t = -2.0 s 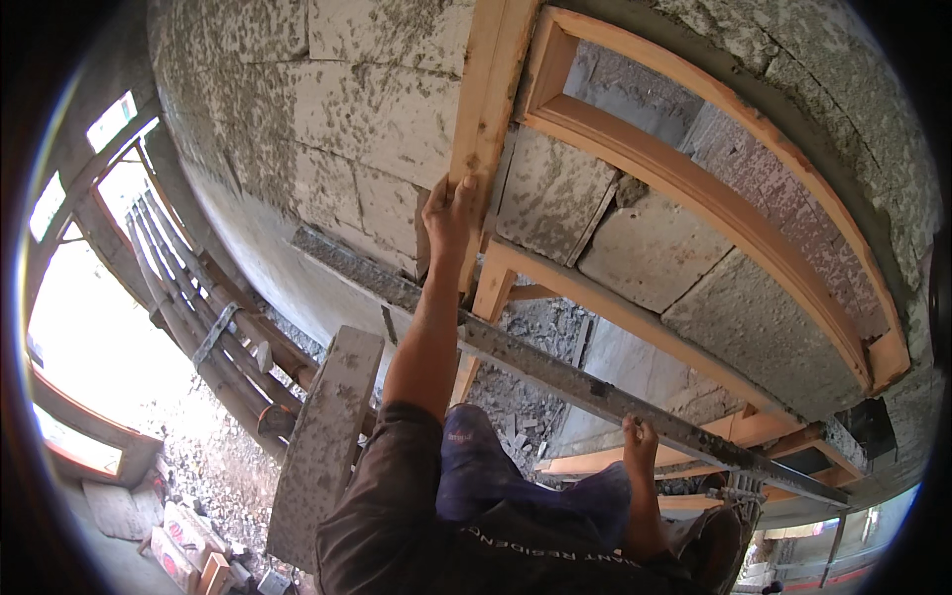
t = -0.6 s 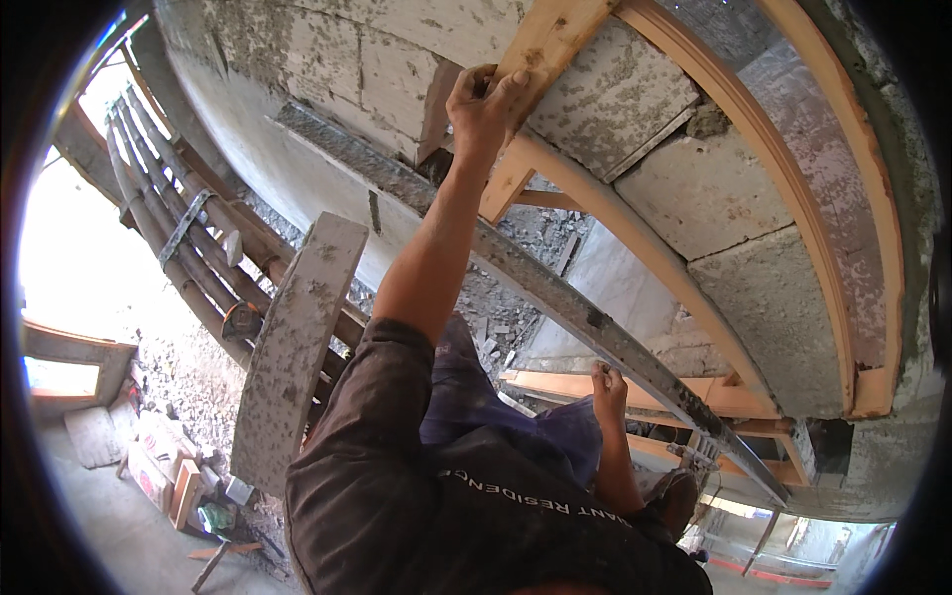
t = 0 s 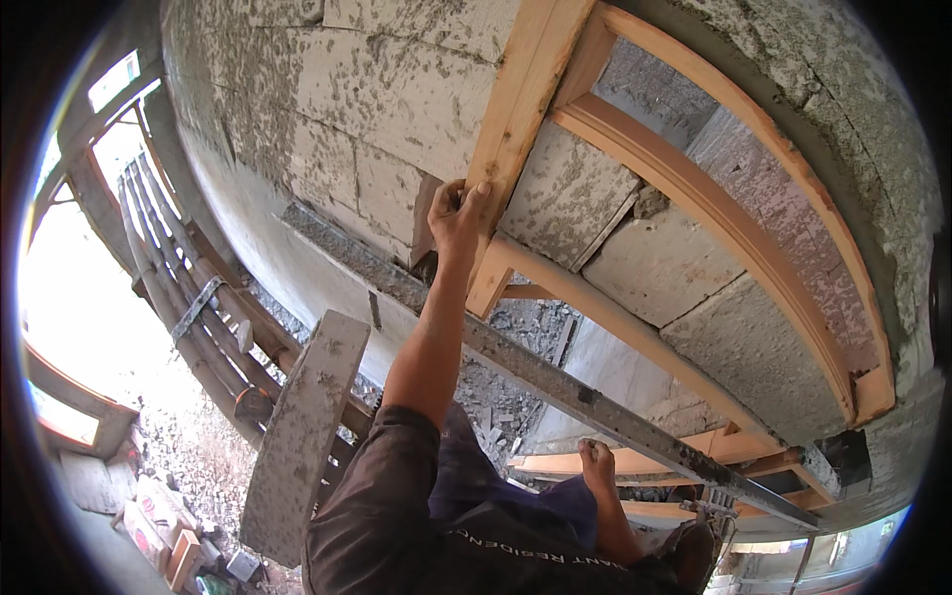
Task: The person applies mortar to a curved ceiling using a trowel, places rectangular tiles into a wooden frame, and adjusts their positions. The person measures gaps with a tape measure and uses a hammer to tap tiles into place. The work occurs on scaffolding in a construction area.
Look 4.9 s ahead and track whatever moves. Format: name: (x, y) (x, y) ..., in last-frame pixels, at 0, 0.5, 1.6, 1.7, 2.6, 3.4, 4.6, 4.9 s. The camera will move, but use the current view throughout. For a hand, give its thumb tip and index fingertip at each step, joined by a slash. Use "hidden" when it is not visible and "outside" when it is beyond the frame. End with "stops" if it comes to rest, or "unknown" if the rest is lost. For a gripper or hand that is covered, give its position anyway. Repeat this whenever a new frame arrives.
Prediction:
long wooden plank: (518, 104) (513, 109) (504, 138) (507, 139) (516, 108) (488, 135) (822, 445) (822, 434)
left hand: (483, 185)/(473, 183) (479, 185)/(469, 183) (482, 183)/(472, 186) (482, 185)/(472, 188) (480, 192)/(472, 194) (497, 225)/(482, 210) (590, 395)/(589, 377) (515, 396)/(506, 382)
right hand: (582, 444)/(585, 444) (583, 450)/(586, 449) (576, 456)/(581, 455) (576, 458)/(581, 458) (575, 458)/(579, 460) (622, 428)/(627, 410) (809, 445)/(821, 454) (804, 436)/(814, 443)

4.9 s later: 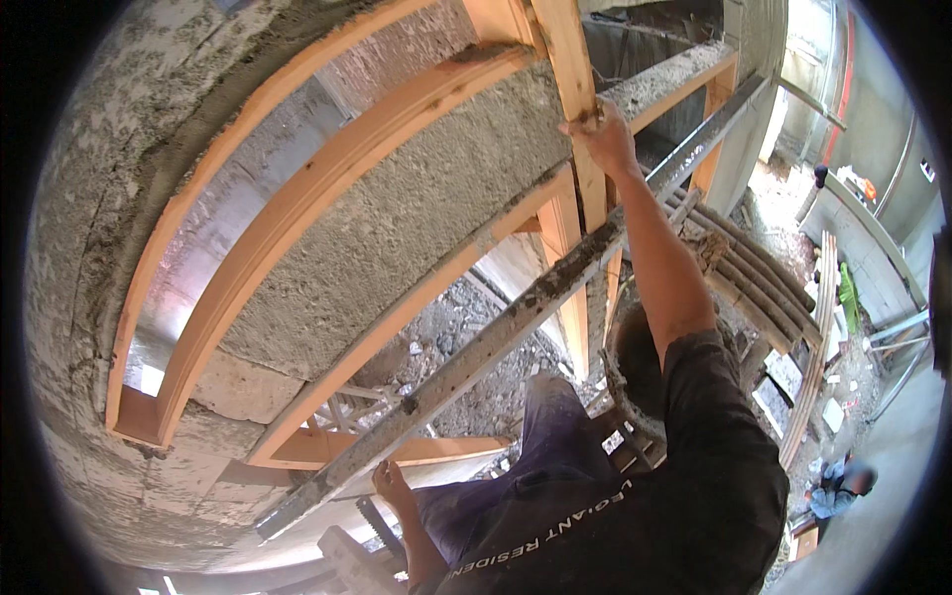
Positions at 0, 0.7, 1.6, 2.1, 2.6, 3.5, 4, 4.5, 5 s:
long wooden plank: (576, 89) (572, 82) (613, 61) (597, 58) (599, 41) (716, 43) (848, 255) (750, 286) hidden
left hand: (391, 464)/(384, 461) (397, 460)/(394, 456) (391, 475)/(385, 472) (381, 506)/(375, 506) (380, 510)/(375, 510) (370, 491)/(368, 491) (371, 459)/(368, 459) (372, 475)/(367, 471) (363, 550)/(358, 551)
right hand: (562, 125)/(591, 101) (558, 118)/(586, 100) (605, 102)/(606, 89) (579, 97)/(609, 79) (584, 96)/(615, 74) (692, 69)/(710, 70) (830, 307)/(849, 310) (742, 353)/(749, 345) (651, 324)/(654, 313)

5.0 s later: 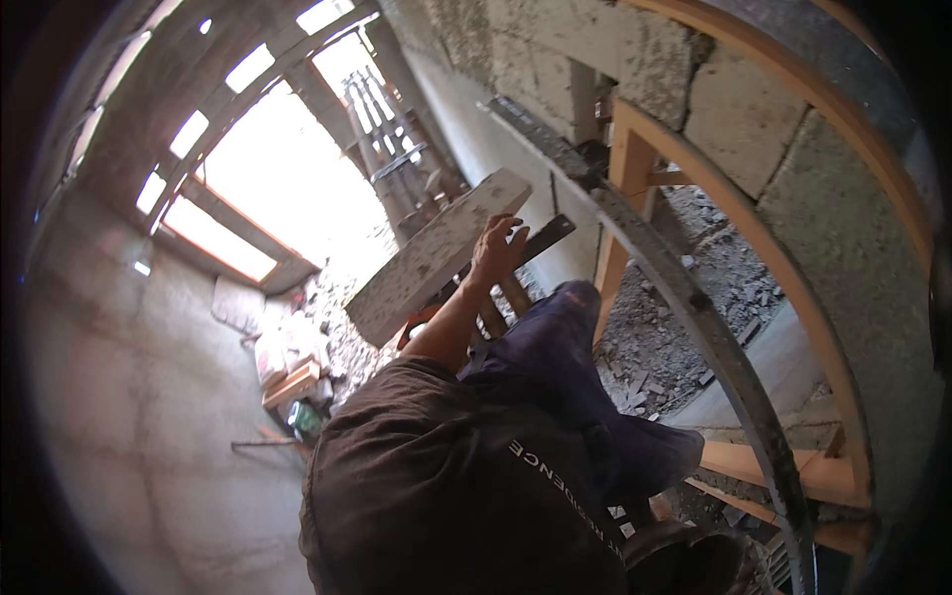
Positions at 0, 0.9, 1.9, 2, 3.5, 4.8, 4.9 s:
left hand: (527, 231)/(522, 223) (483, 276)/(461, 253) (486, 287)/(463, 258) (487, 289)/(464, 260) (486, 289)/(462, 261) (725, 250)/(737, 214) (736, 267)/(751, 231)
right hand: (699, 541)/(705, 544) (782, 481)/(793, 480) (637, 345)/(641, 351) (632, 350)/(638, 355) (624, 373)/(625, 373) (657, 420)/(659, 419) (664, 444)/(669, 441)

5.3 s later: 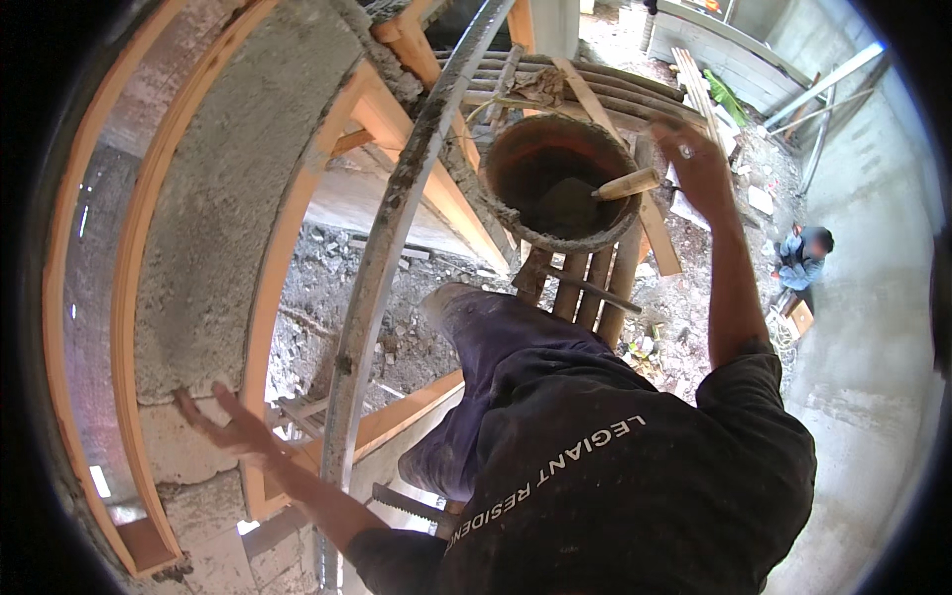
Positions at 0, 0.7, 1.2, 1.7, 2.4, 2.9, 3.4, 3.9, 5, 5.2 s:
metal-handled hatchet hammer: (580, 284) (573, 282) (514, 305) outside outside outside outside outside outside outside
left hand: (211, 386)/(180, 388) (125, 387)/(100, 384) (152, 351)/(117, 353) (150, 343)/(118, 345) stops
right hand: (654, 139)/(658, 132) (577, 303)/(583, 280) (554, 316)/(556, 301) outside outside outside outside outside outside outside

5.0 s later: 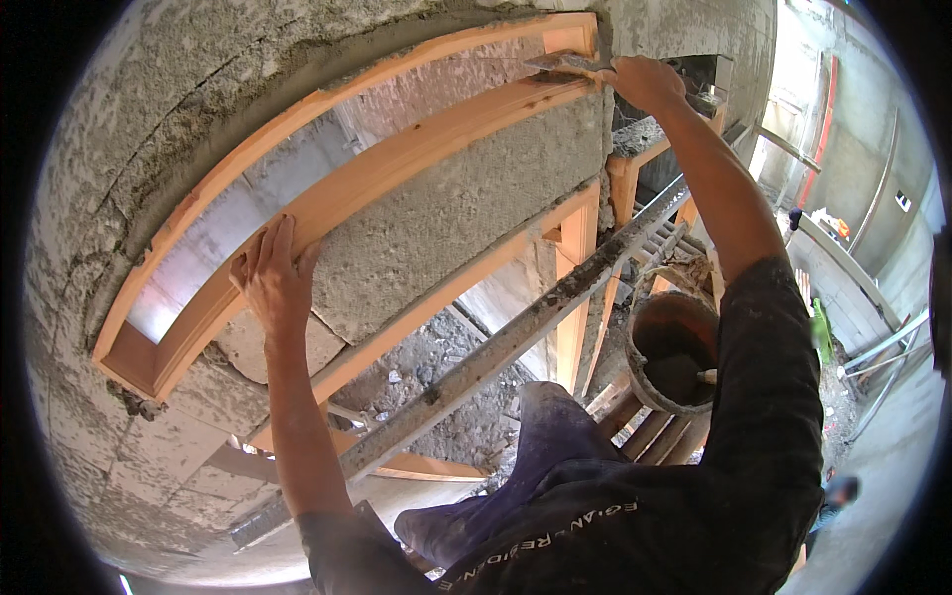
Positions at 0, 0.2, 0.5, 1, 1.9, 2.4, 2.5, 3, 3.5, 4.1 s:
long wooden plank: (731, 293) (731, 293) (731, 293) (731, 293) (745, 326) (740, 307) (742, 297) (810, 227) (638, 132) (596, 124)
metal-handled hatchet hammer: (580, 67) (593, 71) (644, 143) (637, 426) (671, 441) (671, 441) (671, 441) (671, 441) hidden hidden
left hand: (311, 247)/(285, 220) (313, 249)/(288, 221) (299, 243)/(277, 219) (297, 235)/(269, 208) (297, 260)/(269, 224) (256, 275)/(229, 248) (268, 258)/(243, 229) (291, 227)/(262, 201) (299, 229)/(265, 211) (307, 226)/(269, 209)
right hand: (605, 75)/(621, 76) (615, 83)/(634, 86) (659, 166)/(658, 180) (636, 435)/(646, 440) (735, 381)/(744, 386) (717, 384)/(731, 385) (716, 383)/(730, 385) (807, 252)/(802, 253) (658, 123)/(652, 125) (613, 142)/(608, 140)

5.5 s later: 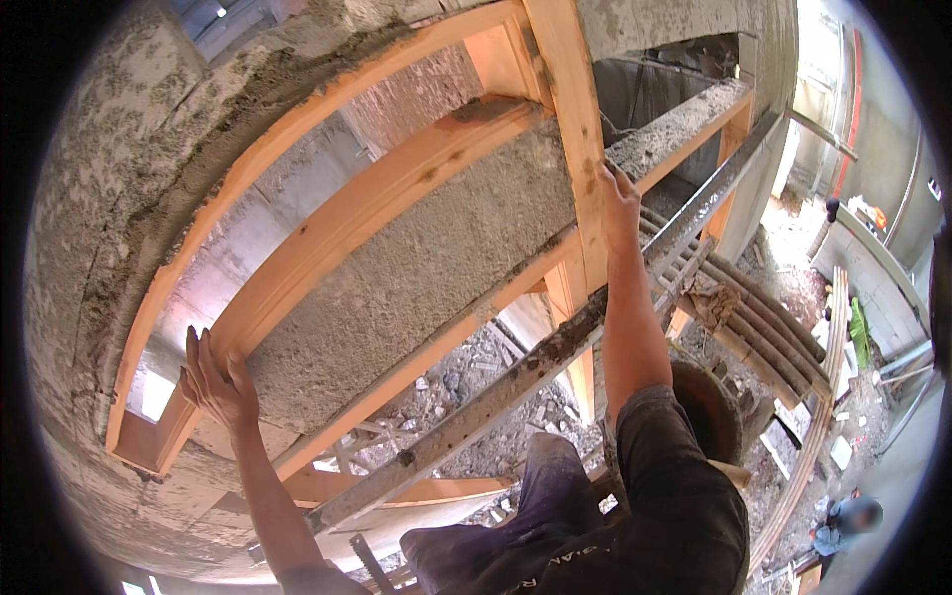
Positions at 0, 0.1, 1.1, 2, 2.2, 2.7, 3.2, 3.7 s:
long wooden plank: (577, 119) (578, 120) (584, 157) (339, 211) (182, 478) (187, 547) (200, 487) (201, 482)
left hand: (230, 348)/(200, 329) (231, 348)/(201, 330) (226, 347)/(198, 325) (262, 417)/(230, 391) (193, 506)/(198, 488) (169, 565)/(170, 543) (161, 478)/(174, 482) (152, 471)/(164, 473)
right hand: (602, 167)/(595, 161) (601, 169)/(595, 162) (602, 167)/(597, 162) (391, 305)/(393, 288) (234, 490)/(232, 480) (216, 549)/(215, 538) (429, 484)/(439, 480) (482, 481)/(491, 478)

